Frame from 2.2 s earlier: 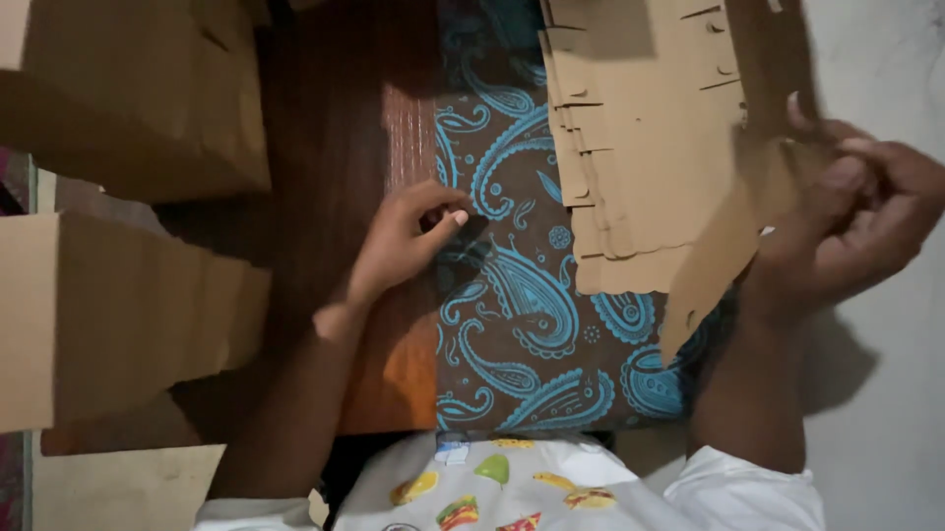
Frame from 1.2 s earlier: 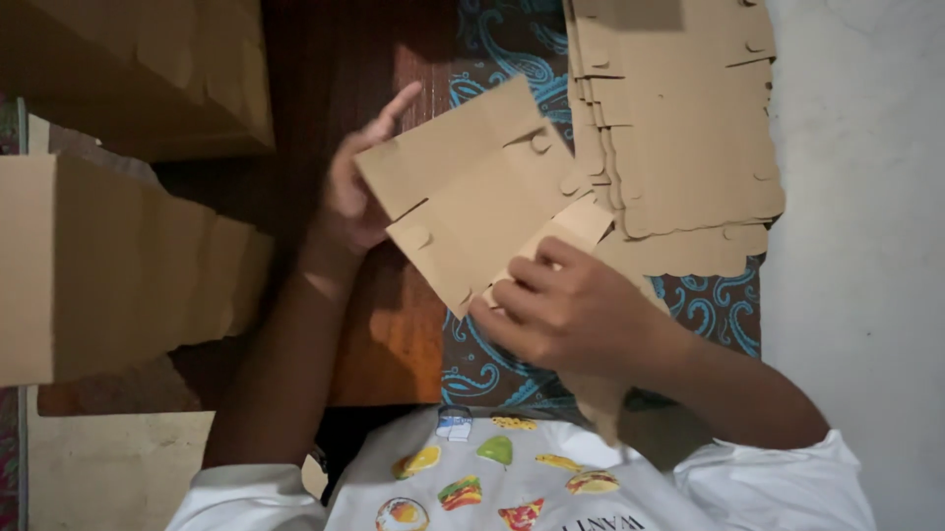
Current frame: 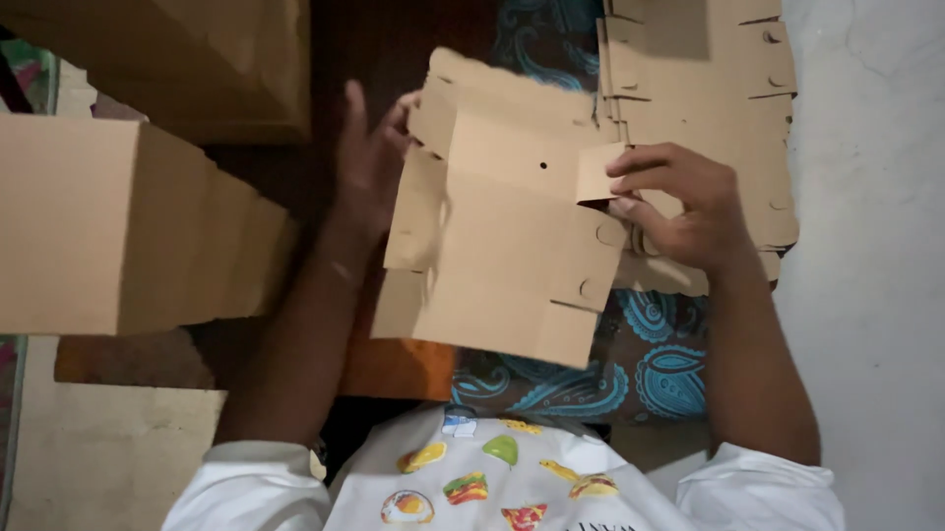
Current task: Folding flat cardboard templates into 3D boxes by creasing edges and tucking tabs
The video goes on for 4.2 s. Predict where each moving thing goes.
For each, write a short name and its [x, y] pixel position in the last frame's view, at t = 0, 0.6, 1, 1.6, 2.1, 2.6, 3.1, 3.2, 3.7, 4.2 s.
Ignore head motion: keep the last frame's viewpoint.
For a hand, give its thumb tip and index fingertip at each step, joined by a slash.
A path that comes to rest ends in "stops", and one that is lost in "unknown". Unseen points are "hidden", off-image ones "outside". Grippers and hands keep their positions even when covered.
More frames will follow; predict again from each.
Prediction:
left hand: [351, 83]/[433, 96] [508, 147]/[499, 94] [515, 160]/[487, 56] [512, 152]/[506, 67] [460, 104]/[431, 44] [450, 101]/[452, 71] [460, 101]/[431, 41] [460, 102]/[450, 62] [430, 115]/[459, 63] [459, 117]/[478, 96]
right hand: [607, 199]/[615, 191] [539, 115]/[566, 37] [507, 92]/[513, 52] [516, 138]/[520, 72] [596, 89]/[613, 46] [599, 73]/[592, 68] [571, 94]/[569, 63] [571, 95]/[559, 67] [567, 102]/[546, 75] [566, 110]/[544, 85]

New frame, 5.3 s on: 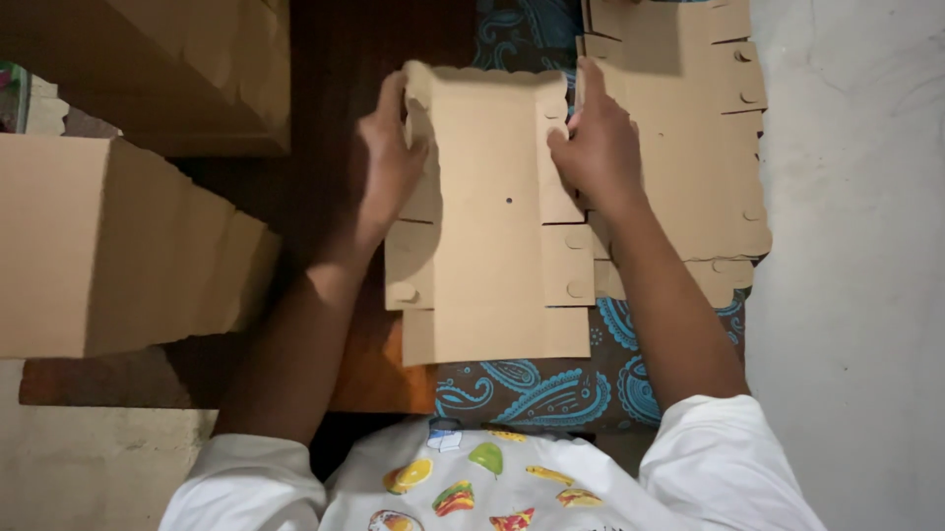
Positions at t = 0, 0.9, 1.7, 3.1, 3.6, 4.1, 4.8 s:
brown cardboard box template: [490, 214] [487, 191] [488, 186] [484, 143] [478, 126] stops
left hand: [413, 134]/[412, 81] [447, 148]/[453, 137] [406, 157]/[403, 138] [420, 162]/[386, 97] [398, 131]/[367, 118] [450, 186]/[459, 177] [402, 232]/[392, 192]
right hand: [560, 131]/[581, 60] [544, 131]/[528, 105] [579, 161]/[561, 120] [570, 166]/[564, 139] [568, 151]/[568, 116] [516, 202]/[500, 166] [532, 246]/[539, 164]

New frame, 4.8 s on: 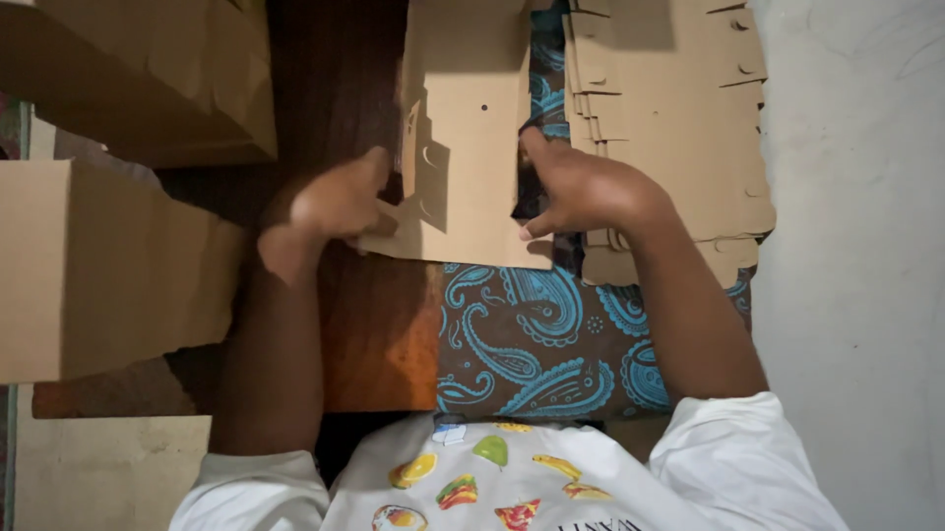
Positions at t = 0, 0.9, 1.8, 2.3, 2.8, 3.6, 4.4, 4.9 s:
brown cardboard box template: [465, 121] [477, 108] [477, 104] [479, 102] [477, 163] [475, 172] [483, 169] [481, 152]
left hand: [395, 231]/[383, 192] [470, 243]/[462, 238] [479, 69]/outside [446, 62]/[411, 53] [458, 97]/[422, 67] [462, 101]/[440, 70] [490, 163]/[475, 143] [511, 212]/[494, 162]
right hand: [525, 238]/[529, 154] [496, 249]/[488, 220] [492, 75]/[508, 10] [500, 66]/[541, 32] [506, 58]/[527, 54] [493, 77]/[504, 71] [531, 41]/[515, 32] [537, 114]/[529, 113]

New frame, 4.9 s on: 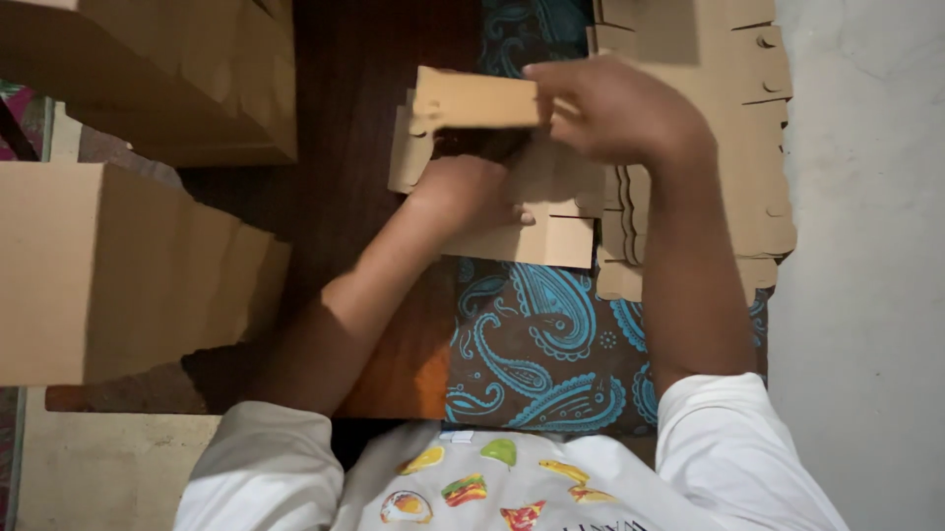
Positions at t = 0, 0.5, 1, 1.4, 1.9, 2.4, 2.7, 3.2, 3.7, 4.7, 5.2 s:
brown cardboard box template: [499, 159] [496, 162] [498, 160] [486, 153] [482, 129] [489, 144] [486, 157] [487, 168] [492, 172] [494, 129] [491, 119]
left hand: [526, 221]/[511, 170] [514, 140]/[510, 82] [462, 107]/[436, 51] [521, 251]/[483, 242] [497, 225]/[504, 191] [533, 243]/[561, 258] [493, 131]/[510, 102] [441, 90]/[447, 54] [444, 81]/[455, 61] [419, 54]/[395, 1] [504, 195]/[504, 161]
right hand: [557, 124]/[549, 123] [519, 152]/[502, 94] [539, 174]/[542, 96] [518, 188]/[469, 83] [552, 101]/[528, 46] [495, 232]/[490, 193] [493, 207]/[490, 199] [503, 237]/[496, 164] [481, 256]/[421, 174] [535, 127]/[527, 98] [520, 254]/[516, 217]

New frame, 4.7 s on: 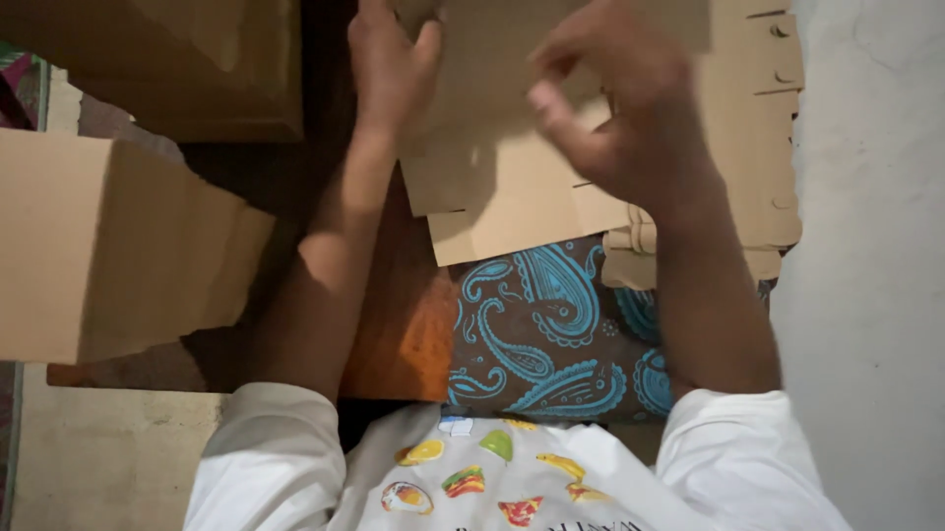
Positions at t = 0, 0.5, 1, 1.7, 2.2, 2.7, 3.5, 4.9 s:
brown cardboard box template: [502, 111] [499, 100] [513, 106] [512, 101] [511, 106] [479, 167] [497, 186] [501, 205]
left hand: [427, 31]/outside [510, 178]/[511, 144] [470, 199]/[458, 190] [488, 205]/[484, 140] [454, 216]/[459, 172] [475, 186]/[482, 173] [531, 202]/[527, 167] [544, 138]/[555, 78]
right hand: [547, 105]/[541, 75] [524, 238]/[521, 201] [533, 189]/[510, 177] [494, 216]/[506, 144] [556, 227]/[551, 181] [552, 293]/[503, 277] [566, 45]/[548, 33] [571, 89]/[561, 59]

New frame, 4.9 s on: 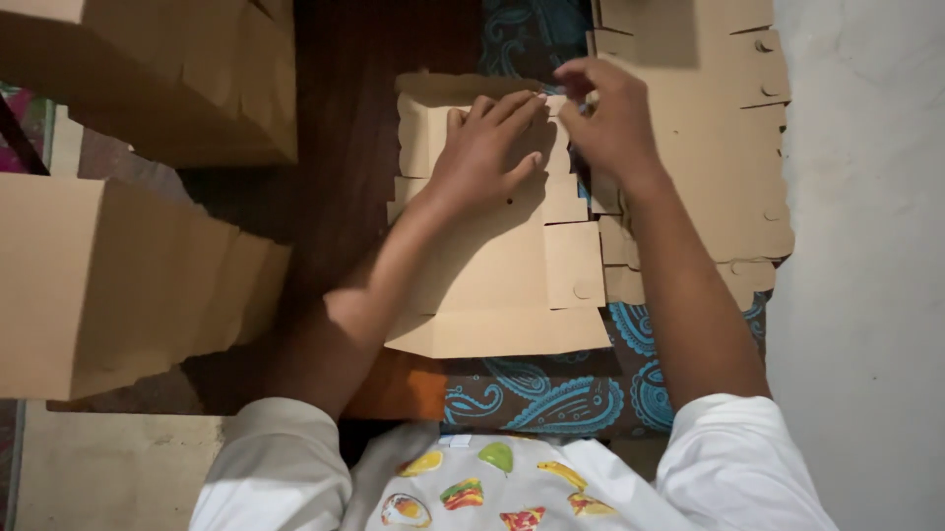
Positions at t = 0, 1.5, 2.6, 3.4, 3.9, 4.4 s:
left hand: [536, 155]/[545, 97] [540, 163]/[553, 127] [540, 160]/[553, 100] [539, 165]/[550, 105] [535, 165]/[546, 144] [432, 103]/[388, 62]
right hand: [562, 107]/[551, 78] [546, 100]/[552, 88] [553, 96]/[553, 83] [550, 100]/[560, 95] [546, 103]/[544, 99] [539, 107]/[530, 97]

